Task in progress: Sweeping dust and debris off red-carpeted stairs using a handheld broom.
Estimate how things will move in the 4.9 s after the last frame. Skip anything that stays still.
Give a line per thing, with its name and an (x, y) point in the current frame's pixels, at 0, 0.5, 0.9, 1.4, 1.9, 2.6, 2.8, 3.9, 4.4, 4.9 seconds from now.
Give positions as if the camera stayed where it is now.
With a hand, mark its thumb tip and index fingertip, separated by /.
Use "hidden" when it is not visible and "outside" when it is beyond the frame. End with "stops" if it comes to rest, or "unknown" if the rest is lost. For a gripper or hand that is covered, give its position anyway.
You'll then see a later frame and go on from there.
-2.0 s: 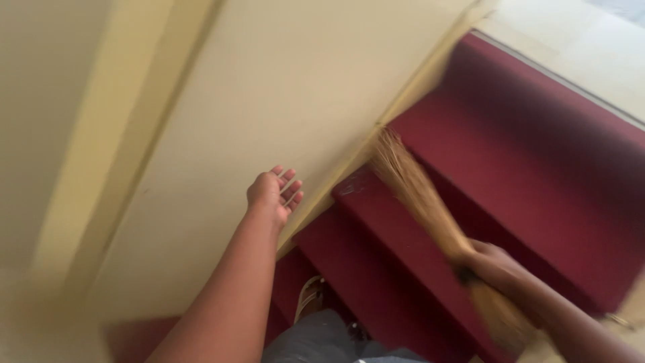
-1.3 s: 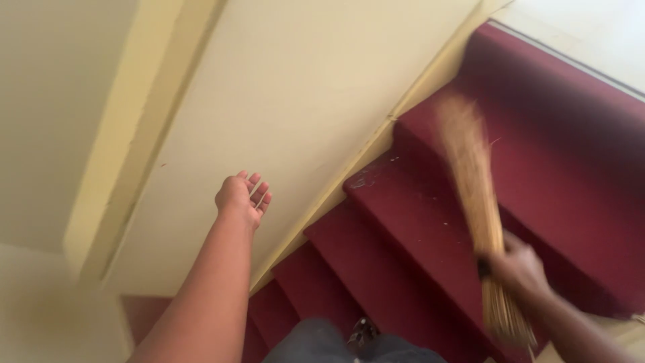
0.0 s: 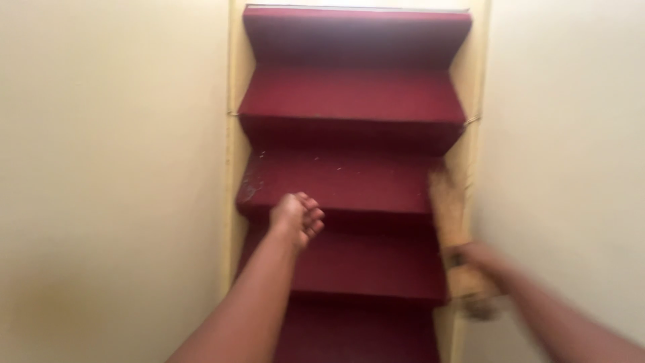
straw hand broom: (457, 240) (438, 224) (426, 236) (439, 220) (426, 214) (381, 226) (439, 232) (417, 250) (390, 227) (347, 213)
left hand: (299, 200)/(307, 196) (408, 224)/(392, 232) (372, 222)/(361, 225) (364, 225)/(357, 228) (340, 222)/(339, 225) (319, 218)/(323, 218) (318, 215)/(323, 215) (342, 212)/(346, 214) (324, 217)/(328, 216) (291, 225)/(297, 224)
right hand: (453, 253)/(453, 262) (423, 241)/(424, 240) (421, 254)/(420, 242) (436, 232)/(436, 228) (409, 229)/(414, 229) (392, 242)/(386, 225) (432, 259)/(441, 236) (426, 275)/(423, 260) (399, 245)/(395, 225) (349, 227)/(354, 220)

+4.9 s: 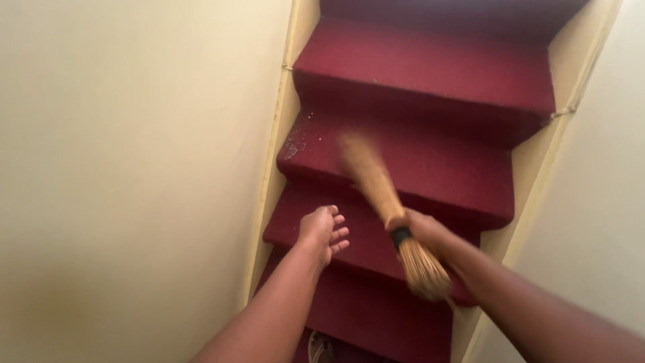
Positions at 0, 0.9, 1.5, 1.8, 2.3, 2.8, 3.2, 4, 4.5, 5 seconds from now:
straw hand broom: (390, 210) (387, 201) (382, 200) (345, 100) (400, 202) (399, 197) (349, 171) (405, 192) (398, 206) (391, 217)
left hand: (331, 209)/(336, 209) (298, 195)/(304, 194) (289, 196)/(294, 195) (289, 196)/(296, 194) (291, 195)/(296, 194) (286, 196)/(291, 195) (285, 193)/(291, 191) (282, 190)/(288, 189) stops
right hand: (389, 224)/(395, 219) (391, 236)/(395, 203) (396, 235)/(397, 194) (349, 134)/(357, 108) (419, 240)/(420, 203) (412, 225)/(411, 196) (358, 189)/(359, 185) (415, 211)/(409, 184) (415, 231)/(407, 206) (429, 255)/(420, 226)

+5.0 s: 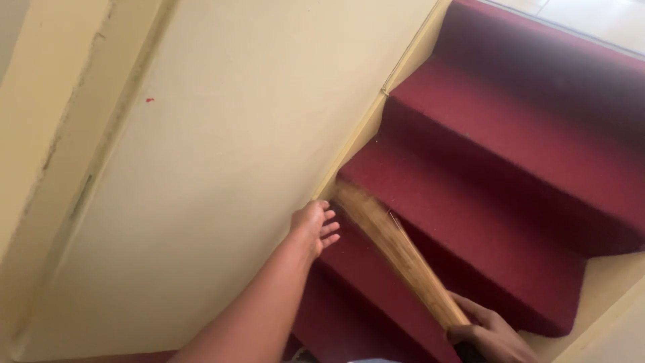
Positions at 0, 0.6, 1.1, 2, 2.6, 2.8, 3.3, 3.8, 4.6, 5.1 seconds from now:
straw hand broom: (418, 274) (444, 266) (443, 260) (426, 279) (408, 256) (488, 289) (436, 306) (438, 310) (507, 310) (512, 290)
left hand: (323, 205)/(326, 206) (328, 206)/(331, 207) (329, 206)/(332, 208) (333, 211)/(336, 211) (334, 212)/(338, 213) (335, 213)/(339, 213) (365, 219)/(368, 221) (380, 232)/(382, 233) (383, 237)/(384, 238) (361, 228)/(362, 230)
right hand: (450, 329)/(445, 293) (443, 289)/(442, 270) (449, 285)/(445, 264) (437, 329)/(446, 304) (411, 278)/(412, 256) (485, 326)/(490, 315) outside/(443, 338) (435, 343)/(436, 323) (483, 314)/(482, 328) (477, 287)/(480, 298)

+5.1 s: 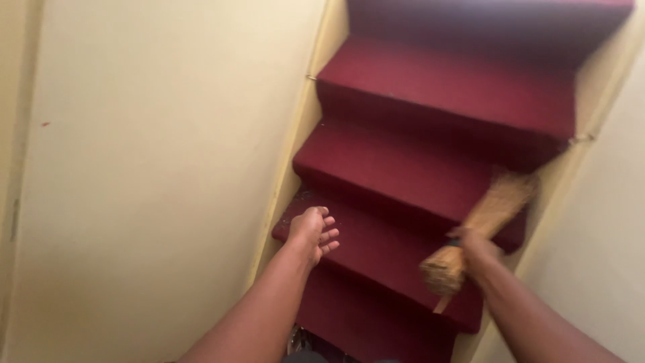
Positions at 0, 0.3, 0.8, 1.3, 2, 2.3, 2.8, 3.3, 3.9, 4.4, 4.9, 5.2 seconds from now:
straw hand broom: (480, 227) (379, 203) (333, 172) (379, 169) (367, 199) (422, 193) (428, 211) (405, 209) (374, 241) (396, 228) (351, 155) (399, 197)
left hand: (323, 212)/(327, 213) (300, 206)/(305, 206) (268, 200)/(277, 202) (277, 200)/(284, 202) (282, 197)/(287, 200) (277, 197)/(284, 199) (281, 196)/(287, 197) (290, 194)/(297, 195) (290, 194)/(296, 195) (284, 197)/(290, 198) (267, 199)/(274, 201) (268, 198)/(275, 200)
right hand: (449, 233)/(456, 242) (369, 229)/(375, 216) (323, 184)/(326, 190) (380, 190)/(386, 195) (374, 219)/(377, 218) (425, 209)/(427, 197) (424, 234)/(429, 227) (403, 232)/(409, 224) (383, 261)/(382, 243) (393, 256)/(398, 241) (342, 160)/(346, 171) (403, 208)/(404, 205)

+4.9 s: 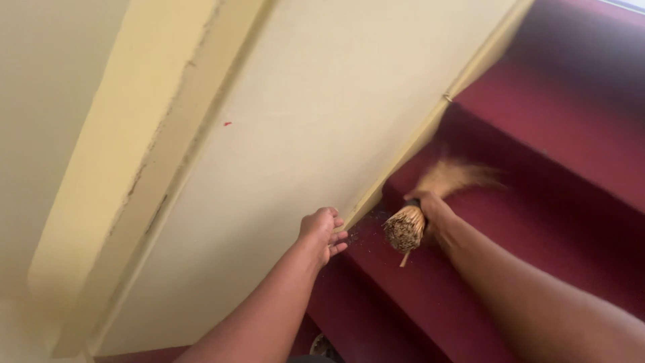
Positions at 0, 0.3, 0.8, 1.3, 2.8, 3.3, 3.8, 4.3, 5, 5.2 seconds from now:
straw hand broom: (423, 197) (464, 263) (466, 268) (468, 275) (462, 256) (478, 255) (484, 252) (475, 289) (491, 285) (443, 217)
left hand: (332, 212)/(335, 215) (332, 211)/(336, 214) (332, 211)/(335, 214) (333, 212)/(337, 215) (342, 210)/(346, 213) (339, 208)/(343, 212) (344, 212)/(349, 214) (340, 213)/(349, 207) (345, 210)/(349, 206) (351, 213)/(356, 211)
right hand: (412, 198)/(411, 210) (467, 279)/(465, 273) (463, 283)/(469, 274) (479, 304)/(481, 286) (462, 264)/(458, 260) (473, 270)/(477, 265) (479, 262)/(480, 272) (477, 313)/(474, 291) (488, 300)/(489, 282) (442, 229)/(447, 242)

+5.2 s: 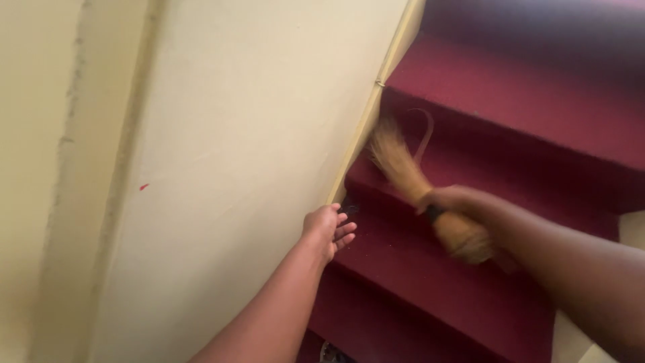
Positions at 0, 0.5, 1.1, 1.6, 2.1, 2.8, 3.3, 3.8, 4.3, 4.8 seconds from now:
straw hand broom: (421, 192) (518, 274) (438, 271) (402, 214) (413, 202) (439, 248) (437, 261) (410, 260) (415, 285) (434, 294)
left hand: (330, 211)/(334, 207) (334, 215)/(339, 205) (321, 215)/(329, 207) (324, 219)/(332, 211) (329, 217)/(337, 208) (327, 215)/(335, 207) (332, 229)/(336, 209) (335, 228)/(341, 210) (348, 235)/(353, 213) (349, 232)/(354, 212)
right hand: (423, 204)/(430, 214) (509, 278)/(501, 285) (449, 303)/(450, 274) (401, 236)/(407, 228) (411, 222)/(415, 221) (437, 259)/(436, 246) (434, 274)/(426, 257) (412, 276)/(407, 259) (426, 310)/(424, 289) (441, 326)/(437, 294)

